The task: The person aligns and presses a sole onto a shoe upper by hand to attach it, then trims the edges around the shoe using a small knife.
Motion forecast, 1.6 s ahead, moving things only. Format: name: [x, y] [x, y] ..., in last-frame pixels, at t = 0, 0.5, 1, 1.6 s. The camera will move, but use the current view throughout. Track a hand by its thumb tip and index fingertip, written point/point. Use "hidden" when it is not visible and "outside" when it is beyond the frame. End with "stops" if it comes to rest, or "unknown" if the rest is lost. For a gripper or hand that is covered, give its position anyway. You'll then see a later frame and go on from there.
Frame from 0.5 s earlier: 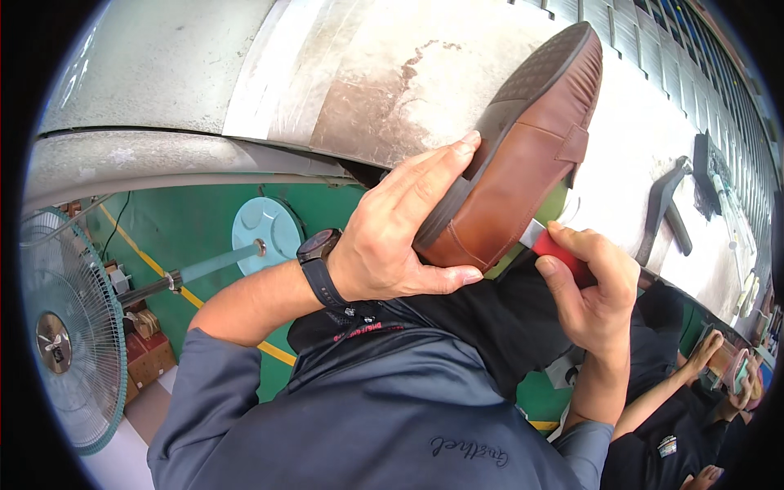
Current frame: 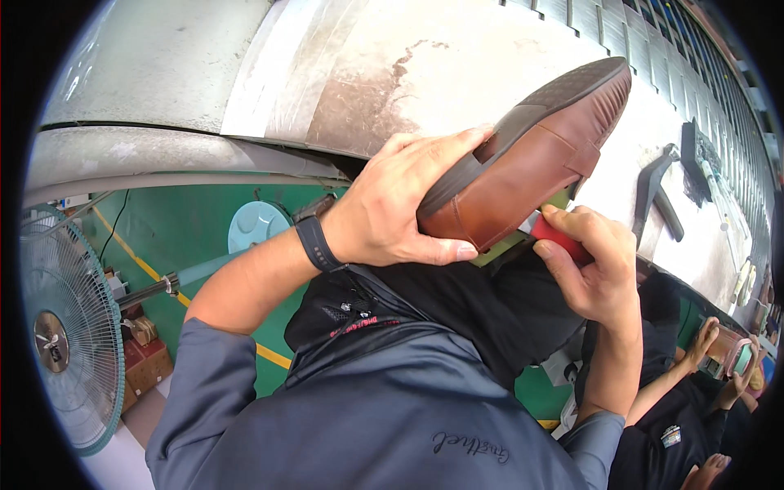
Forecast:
brown leather shoe on green last: [524, 165] [526, 177] [537, 186] [482, 60]
small red-handled knife: [552, 235] [575, 222] [575, 236] [621, 167]
left hand: [467, 248]/[483, 124] [464, 304]/[474, 59] [502, 256]/[509, 37] [462, 105]/outside
right hand: [538, 244]/[549, 213] [567, 240]/[582, 206] [574, 256]/[583, 219] [581, 184]/[613, 151]

